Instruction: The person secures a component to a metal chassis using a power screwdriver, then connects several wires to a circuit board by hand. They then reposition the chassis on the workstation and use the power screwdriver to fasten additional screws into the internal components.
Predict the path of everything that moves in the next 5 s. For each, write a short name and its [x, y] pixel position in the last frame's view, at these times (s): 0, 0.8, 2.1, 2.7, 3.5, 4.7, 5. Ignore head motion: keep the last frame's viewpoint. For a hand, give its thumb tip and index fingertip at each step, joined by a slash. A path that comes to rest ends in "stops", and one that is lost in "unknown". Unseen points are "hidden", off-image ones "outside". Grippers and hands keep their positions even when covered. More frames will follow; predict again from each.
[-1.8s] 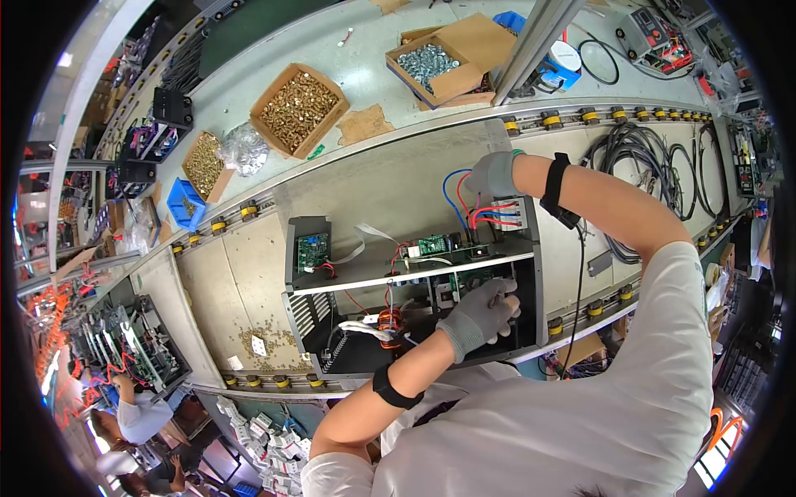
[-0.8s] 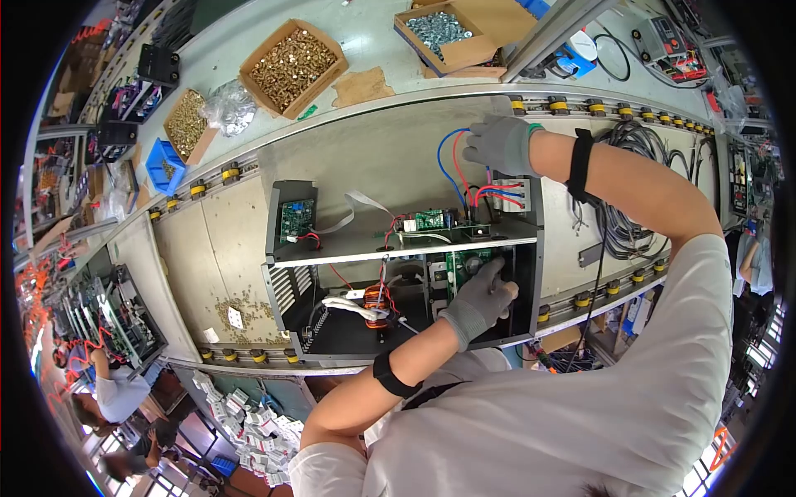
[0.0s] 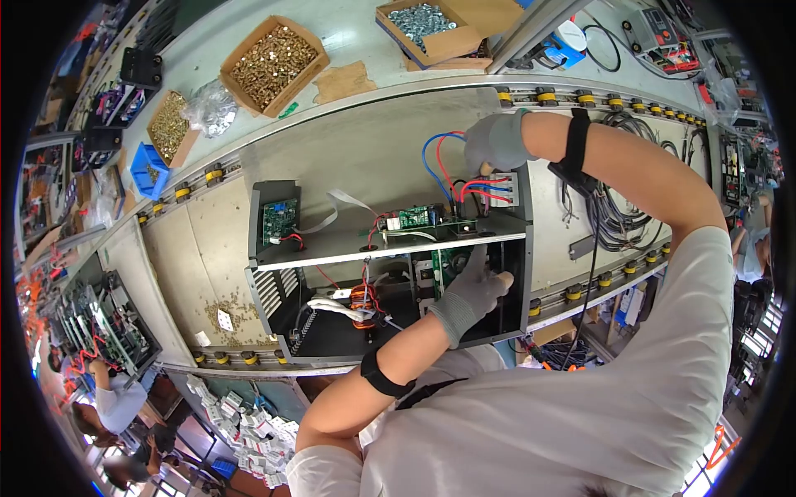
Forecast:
blue wire: [434, 137] [438, 146] [473, 161] [472, 164] [463, 162] [463, 162] [475, 176]
red wire: [443, 139] [456, 141] [464, 148] [465, 151] [470, 153] [483, 189] [484, 193]
left hand: [511, 280]/[496, 251] [504, 272]/[499, 260] [490, 264]/[491, 282] [493, 265]/[486, 259] stops
right hand: [488, 169]/[479, 174] [494, 182]/[492, 184] [477, 169]/[481, 161] [481, 175]/[487, 164] [482, 170]/[487, 166] [481, 173]/[480, 177] [487, 186]/[472, 195]

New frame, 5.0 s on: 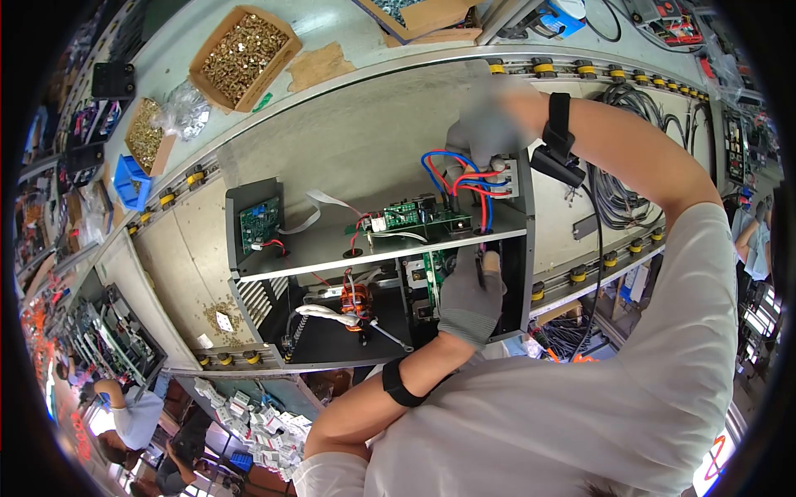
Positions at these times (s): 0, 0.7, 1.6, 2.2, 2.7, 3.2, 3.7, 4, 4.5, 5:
red pneumatic screwdriver with orange hose: hidden hidden hidden [532, 318] [551, 403] [415, 410] [413, 402] [453, 393] [521, 390] [439, 452]
blue wire: [468, 162] [483, 208] [529, 177] stops
red wire: [478, 186] [478, 212] [525, 213] stops
gray conveyor pallet board: [361, 171] [361, 171] [361, 171] [383, 306] [404, 300] [411, 306] [430, 303] stops
off-white conveyor pallet board: [131, 294] [131, 294] [131, 294] [131, 294] [131, 294] [131, 294] [220, 272] [210, 272] [202, 280] [202, 280]
left hand: [495, 260]/[483, 259] [477, 292]/[468, 296] [320, 381]/[328, 371] [295, 357]/[288, 343] [337, 352]/[336, 327] [327, 364]/[336, 342] [284, 367]/[267, 338] [277, 358]/[261, 329] [285, 339]/[285, 324] [324, 339]/[334, 322]
right hand: [482, 171]/[466, 181] [464, 143]/[452, 137] [500, 384]/[499, 385] [533, 317]/[543, 310] [567, 414]/[582, 399] [412, 415]/[428, 410] [396, 390]/[411, 395] [432, 389]/[454, 385] [555, 391]/[552, 380] [462, 463]/[461, 439]

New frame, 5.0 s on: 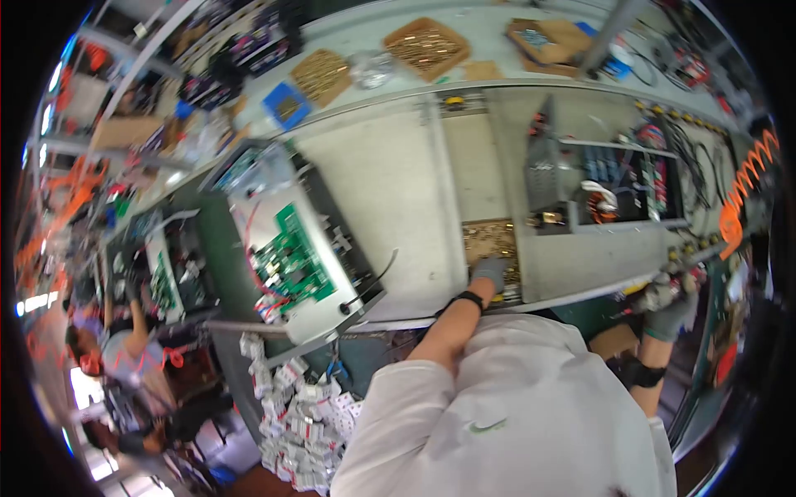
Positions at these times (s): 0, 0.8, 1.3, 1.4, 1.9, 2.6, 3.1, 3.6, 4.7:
red pneumatic screwdriver with orange hose: [662, 294] [682, 316] [728, 255] [730, 244] [733, 225] [730, 217] [732, 217] [731, 222] [696, 206]
white lead with ring terminal: hidden hidden hidden hidden [660, 167] [660, 167] [649, 188] [601, 172] [552, 168]
small brass screw: hidden hidden [475, 253] [474, 259] [647, 235] [664, 230] [697, 216] [696, 221] [674, 243]
left hand: [496, 281]/[506, 267] [487, 250]/[488, 245] [479, 249]/[478, 249] [479, 256]/[474, 253] [643, 224]/[646, 234] [665, 226]/[661, 230] [657, 203]/[647, 207] [604, 164]/[593, 161] [638, 223]/[634, 223]
right hand: [686, 279]/[679, 256] [693, 310]/[696, 287] [727, 253]/[726, 229] [730, 243]/[729, 220] [741, 220]/[737, 199] [740, 214]/[739, 195] [745, 214]/[743, 196] [741, 215]/[739, 202] [704, 194]/[695, 184]

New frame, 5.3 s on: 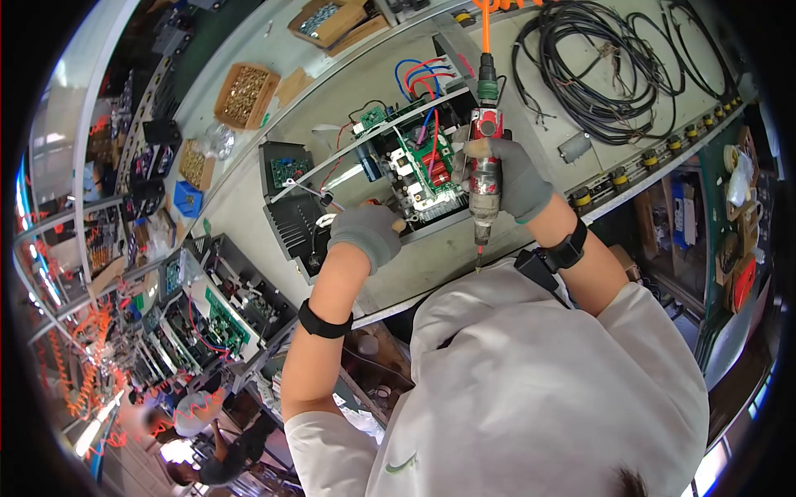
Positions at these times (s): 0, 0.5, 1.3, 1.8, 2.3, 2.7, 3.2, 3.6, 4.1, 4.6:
red pneumatic screwdriver with orange hose: [485, 168] [448, 188] [455, 187] [447, 149] [428, 178] [446, 198] [391, 195] [387, 191] [394, 190] [393, 198]
small brass screw: [478, 267] [455, 278] [458, 276] [392, 228] [369, 220] hidden hidden hidden hidden hidden
left hand: [392, 235]/[384, 234] [377, 238]/[371, 234] [382, 219]/[385, 221] [383, 217]/[387, 210] [382, 222]/[390, 216] [383, 223]/[386, 216] [374, 230]/[375, 222] [374, 219]/[383, 203] [375, 217]/[381, 207] [385, 217]/[390, 203]
right hand: [473, 149]/[462, 140] [427, 171]/[425, 174] [439, 175]/[432, 166] [432, 148]/[418, 118] [408, 183]/[401, 168] [399, 211]/[391, 199] [359, 209]/[349, 202] [360, 209]/[351, 187] stops

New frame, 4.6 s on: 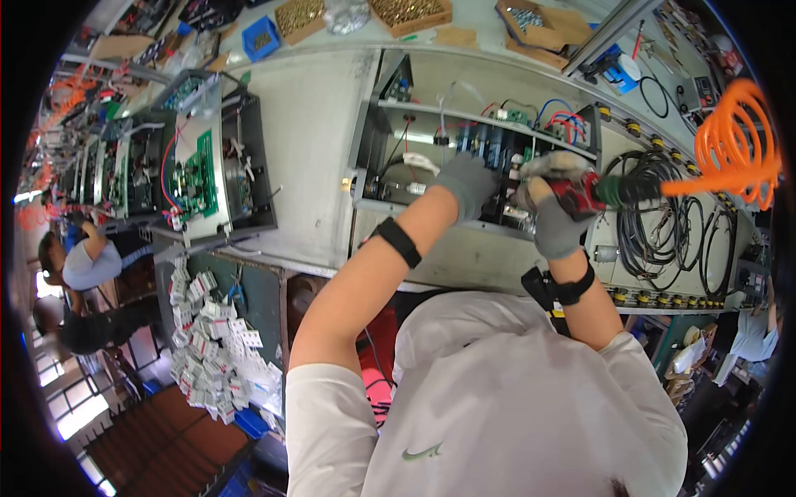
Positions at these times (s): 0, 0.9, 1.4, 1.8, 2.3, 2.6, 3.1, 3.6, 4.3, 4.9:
red pneumatic screwdriver with orange hose: [575, 195] [678, 248] [672, 251] [664, 246] [662, 246] [661, 243] [660, 248] [662, 249] [672, 249] [685, 264]
white lead with ring terminal: [442, 139] [442, 139] [442, 139] [442, 139] [466, 146] [495, 180] [516, 157] [516, 157] hidden hidden
small brass screw: hidden [546, 223] [560, 227] [548, 230] [587, 237] [582, 241] [583, 249] [560, 245] hidden hidden
left hand: [477, 199]/[486, 191] [546, 205]/[549, 218] [560, 210]/[567, 218] [550, 209]/[546, 217] [472, 136]/[468, 120] [495, 177]/[495, 172] [557, 243]/[549, 228] [563, 248]/[556, 259] [552, 231]/[547, 231] [558, 238]/[554, 240]
right hand: [533, 183]/[547, 164] [683, 242]/[697, 215] [678, 246]/[692, 222] [672, 239]/[681, 214] [677, 239]/[680, 217] [681, 234]/[681, 215] [680, 239]/[679, 218] [675, 243]/[681, 218] [668, 240]/[670, 222] [685, 253]/[687, 244]

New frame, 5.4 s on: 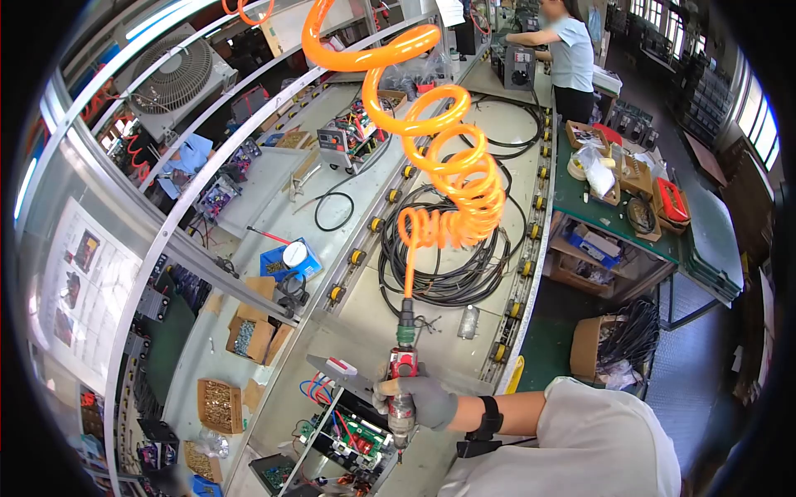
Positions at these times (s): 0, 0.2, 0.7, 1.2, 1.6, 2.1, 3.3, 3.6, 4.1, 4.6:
red pneumatic screwdriver with orange hose: [402, 385] [392, 407] [376, 416] [372, 428] stops
small brass screw: [400, 462] [409, 478] [402, 482] [395, 486] [391, 485] [389, 480] stops
left hand: [325, 493]/[329, 486] [310, 476]/[299, 467] [334, 484]/[329, 472] [339, 476]/[334, 471] [355, 481]/[350, 480] [358, 492]/[351, 495] [338, 458]/[337, 457] stops
right hand: [388, 387]/[384, 380] [372, 400]/[372, 397] [359, 419]/[357, 419] [360, 421]/[356, 415] [361, 420]/[358, 414] [363, 420]/[358, 415] [366, 426]/[360, 418] stops

